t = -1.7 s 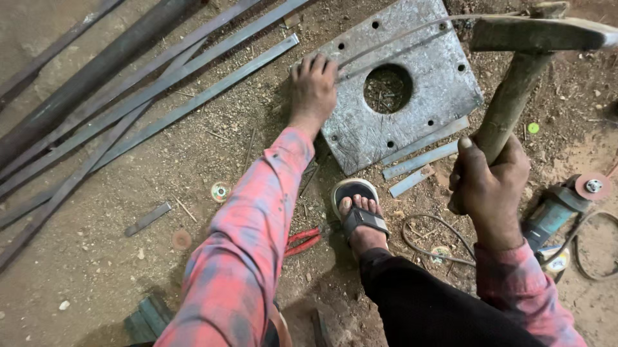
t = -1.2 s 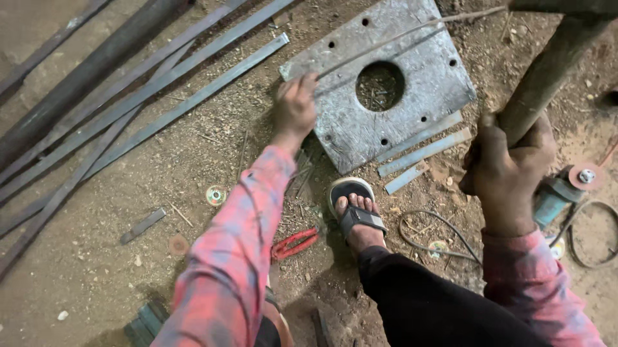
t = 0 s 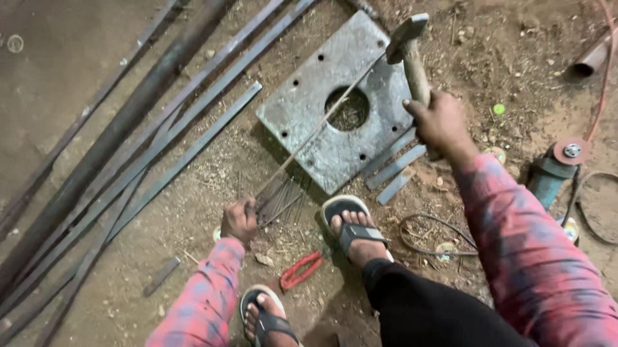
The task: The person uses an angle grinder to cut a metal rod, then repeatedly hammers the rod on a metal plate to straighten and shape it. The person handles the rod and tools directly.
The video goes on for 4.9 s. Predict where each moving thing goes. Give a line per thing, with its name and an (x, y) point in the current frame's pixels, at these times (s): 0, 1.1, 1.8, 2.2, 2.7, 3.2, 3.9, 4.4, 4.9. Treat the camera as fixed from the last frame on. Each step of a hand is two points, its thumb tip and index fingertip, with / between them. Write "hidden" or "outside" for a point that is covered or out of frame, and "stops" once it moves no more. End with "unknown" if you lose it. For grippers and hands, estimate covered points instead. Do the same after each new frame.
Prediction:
wooden-handled hammer: (414, 69) (429, 113) (444, 125) (445, 131) (430, 121) (422, 99) (380, 123) (388, 117) (389, 122)
thin metal rod: (321, 125) (336, 90) (376, 88) (379, 82) (368, 107) (360, 104) (345, 123) (360, 109) (349, 128)
left hand: (254, 201)/(255, 203) (310, 150)/(315, 158) (276, 166)/(275, 182) (317, 155)/(315, 165) (298, 155)/(295, 160) (303, 155)/(298, 162) (306, 160)/(299, 164) (299, 158)/(296, 164) (304, 166)/(290, 167)
right hand: (406, 108)/(416, 113) (416, 138)/(418, 145) (426, 144)/(429, 154) (426, 152)/(430, 160) (411, 153)/(414, 158) (403, 146)/(410, 146) (378, 165)/(393, 166) (384, 158)/(396, 157) (384, 162)/(401, 159)

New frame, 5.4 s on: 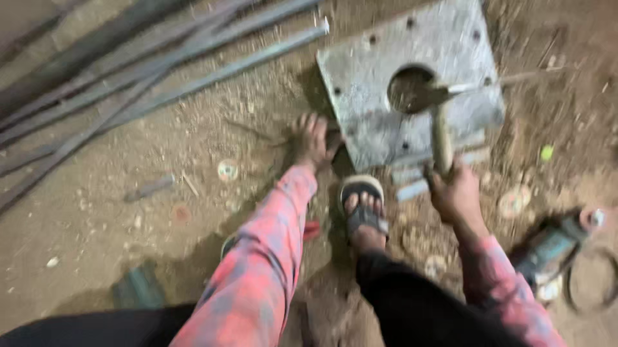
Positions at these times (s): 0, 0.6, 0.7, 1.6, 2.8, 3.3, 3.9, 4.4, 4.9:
wooden-handled hammer: (440, 125) (563, 149) (547, 139) (503, 125) (461, 121) (480, 127) (414, 115) (493, 166) (491, 146)
thin metal rod: (406, 111) (422, 109) (418, 104) (435, 96) (431, 99) (429, 105) (435, 116) (418, 126) (422, 131)
left hand: (346, 137)/(326, 129) (344, 129)/(325, 128) (345, 124)/(326, 124) (330, 141)/(329, 122) (331, 129)/(331, 118) (313, 130)/(316, 119) (313, 133)/(316, 124) (318, 139)/(322, 128) (316, 142)/(317, 131)
right hand: (439, 161)/(446, 165) (478, 165)/(483, 175) (472, 168)/(480, 175) (460, 160)/(471, 169) (442, 152)/(455, 157) (435, 163)/(446, 169) (403, 166)/(411, 170) (427, 180)/(428, 183) (427, 182)/(427, 196)

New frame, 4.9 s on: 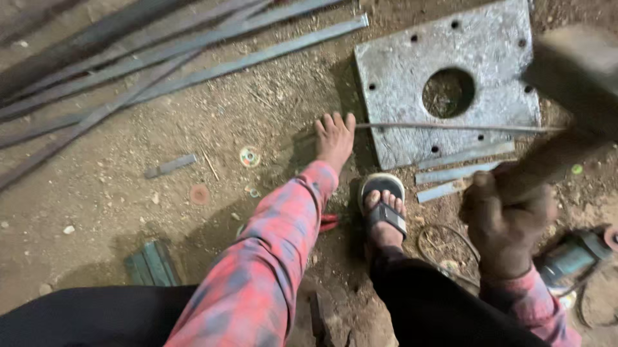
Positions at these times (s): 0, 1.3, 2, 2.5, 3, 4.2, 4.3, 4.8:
wooden-handled hammer: (565, 149) (518, 163) (537, 181) (515, 156) (461, 152) (595, 169) (616, 199) outside
thin metal rod: (459, 127) (467, 122) (464, 117) (458, 117) (485, 99) (456, 115) (458, 117) (433, 126)
left hand: (344, 128)/(346, 117) (367, 139)/(353, 149) (367, 145)/(354, 158) (362, 144)/(350, 154) (363, 150)/(357, 156) (335, 172)/(331, 178) (331, 174)/(327, 181) (311, 181)/(309, 184)
right hand: (482, 181)/(479, 196) (468, 202)/(468, 209) (458, 199)/(462, 205) (456, 202)/(460, 209) (435, 203)/(440, 205) (502, 193)/(507, 201) (499, 187)/(502, 192) (541, 192)/(545, 198)

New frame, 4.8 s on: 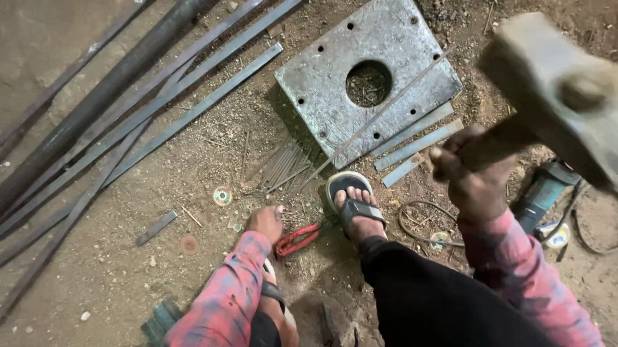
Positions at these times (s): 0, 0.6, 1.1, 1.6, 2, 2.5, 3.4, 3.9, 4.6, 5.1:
wooden-handled hammer: (531, 123) (573, 86) (470, 105) (502, 86) (487, 81) (535, 119) (552, 81) (446, 101) (461, 90) (465, 95)
thin metal rod: (367, 125) (341, 128) (332, 137) (336, 137) (338, 146) (340, 157) (346, 134) (331, 151) (329, 150) (323, 154)
left hand: (277, 210)/(277, 213) (246, 229)/(248, 227) (237, 229)/(237, 229) (234, 227)/(234, 218) (235, 237)/(236, 224) (237, 242)/(240, 233) (251, 223)/(256, 230) (252, 219)/(252, 224) (240, 225)/(241, 225) (233, 231)/(231, 228)
right hand: (441, 159)/(447, 163) (466, 117)/(472, 126) (439, 141)/(441, 151) (450, 130)/(457, 137) (447, 130)/(454, 137) (455, 134)/(462, 141) (473, 127)/(480, 133) (435, 127)/(447, 122) (436, 131)/(443, 135) (441, 126)/(443, 131)

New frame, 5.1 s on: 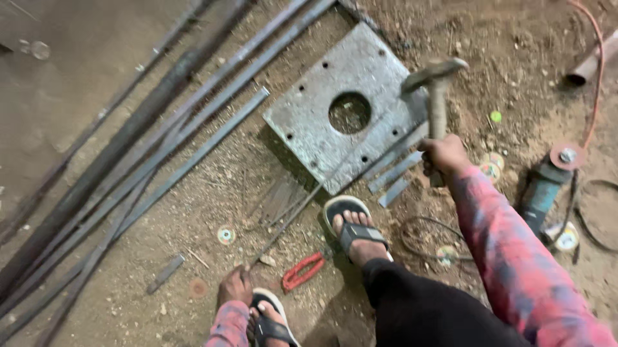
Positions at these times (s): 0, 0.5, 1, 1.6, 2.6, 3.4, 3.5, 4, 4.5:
wooden-handled hammer: (437, 108) (438, 126) (455, 118) (475, 125) (425, 122) (472, 144) (419, 136) (484, 140) (423, 167)
thin metal rod: (323, 181) (369, 124) (384, 106) (382, 114) (347, 151) (376, 117) (377, 114) (392, 122) (397, 114)
left hand: (245, 265)/(244, 264) (297, 209)/(299, 212) (313, 196)/(312, 200) (298, 216)/(297, 212) (267, 251)/(265, 244) (301, 220)/(301, 215) (303, 219)/(304, 217) (310, 216)/(309, 215) (322, 212)/(315, 211)
right hand: (423, 138)/(426, 142) (421, 158)/(425, 159) (412, 170)/(424, 168) (419, 162)/(429, 178) (401, 172)/(409, 179) (404, 167)/(413, 171) (397, 169)/(403, 173) (413, 169)/(422, 171) (408, 197)/(416, 203)

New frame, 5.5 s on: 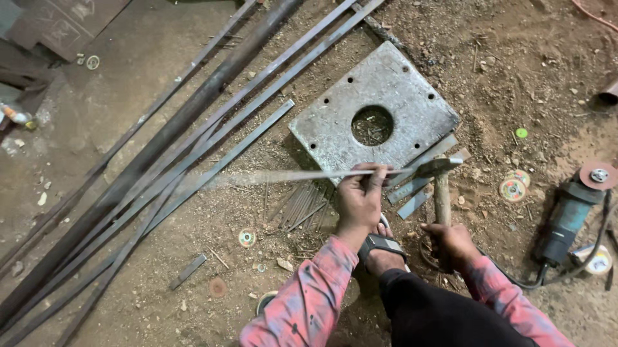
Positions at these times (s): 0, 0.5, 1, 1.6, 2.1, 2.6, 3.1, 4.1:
wooden-handled hammer: (441, 198) (445, 199) (443, 200) (474, 154) (488, 152) (587, 210) (528, 120) (439, 135)
thin metal rod: (290, 175) (316, 213) (325, 223) (343, 189) (339, 202) (340, 196) (340, 195) (335, 198)
left hand: (380, 171)/(384, 171) (373, 187)/(369, 182) (314, 225)/(319, 223) (337, 190)/(328, 195) (334, 200)/(330, 208) (335, 199)/(332, 207) (337, 198)/(330, 206) (336, 200)/(327, 209)
right hand: (424, 225)/(434, 235) (429, 230)/(437, 234) (428, 227)/(437, 233) (440, 203)/(446, 204) (446, 203)/(452, 207) (499, 198)/(510, 193) (476, 178)/(482, 177) (432, 172)/(439, 173)

